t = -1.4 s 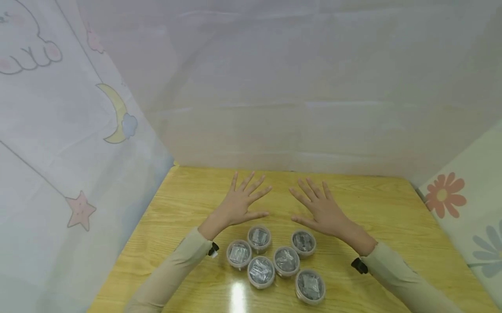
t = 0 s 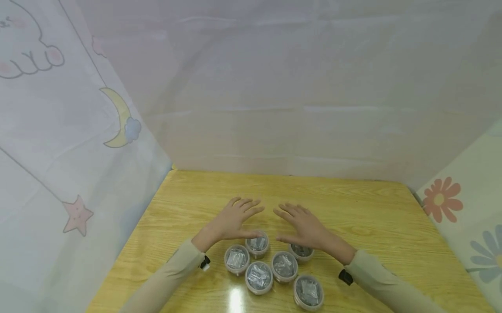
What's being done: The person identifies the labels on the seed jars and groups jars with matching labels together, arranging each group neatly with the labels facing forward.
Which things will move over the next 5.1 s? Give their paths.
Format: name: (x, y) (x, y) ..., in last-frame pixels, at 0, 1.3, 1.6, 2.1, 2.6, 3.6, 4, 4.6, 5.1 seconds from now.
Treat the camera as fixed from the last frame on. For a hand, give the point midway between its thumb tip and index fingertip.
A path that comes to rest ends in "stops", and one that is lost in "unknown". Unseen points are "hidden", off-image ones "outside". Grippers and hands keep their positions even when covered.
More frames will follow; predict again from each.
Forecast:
clear plastic seed jar with red label: (256, 244) (256, 244) (257, 243) (258, 243) (256, 242) (262, 230) (265, 226) (268, 217) (270, 212)
left hand: (268, 222) (264, 241) (264, 242) (265, 243) (264, 242) (269, 230) (271, 224) (271, 214) (273, 209)
right hand: (280, 225) (272, 240) (271, 243) (270, 244) (268, 243) (271, 230) (273, 225) (278, 215) (281, 210)

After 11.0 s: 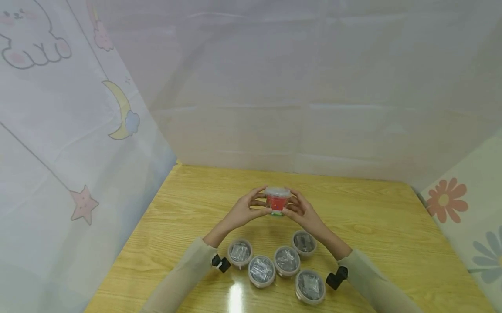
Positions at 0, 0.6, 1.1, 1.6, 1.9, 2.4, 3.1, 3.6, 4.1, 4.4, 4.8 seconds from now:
clear plastic seed jar with red label: (278, 201) (276, 199) (275, 199) (275, 201) (277, 201) (279, 200) (279, 200) (278, 199) (277, 197) (275, 196) (274, 190)
left hand: (274, 198) (275, 197) (276, 198) (276, 199) (277, 199) (277, 198) (278, 198) (277, 197) (275, 195) (271, 189) (271, 184)
right hand: (290, 199) (289, 198) (289, 199) (292, 198) (291, 199) (293, 198) (293, 198) (294, 197) (292, 196) (290, 193) (290, 186)

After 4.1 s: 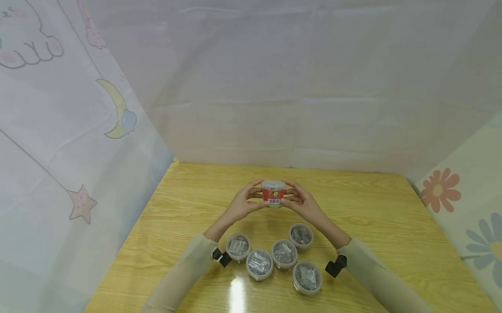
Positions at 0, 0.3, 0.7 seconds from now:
left hand: (271, 191) (267, 184) (267, 180)

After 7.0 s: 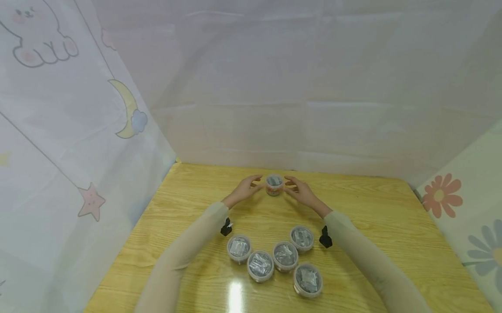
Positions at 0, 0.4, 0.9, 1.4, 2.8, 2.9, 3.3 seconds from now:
left hand: (267, 181) (268, 182) (267, 183) (269, 184) (275, 192) stops
right hand: (290, 183) (292, 186) (292, 190) (293, 192) (298, 198) stops

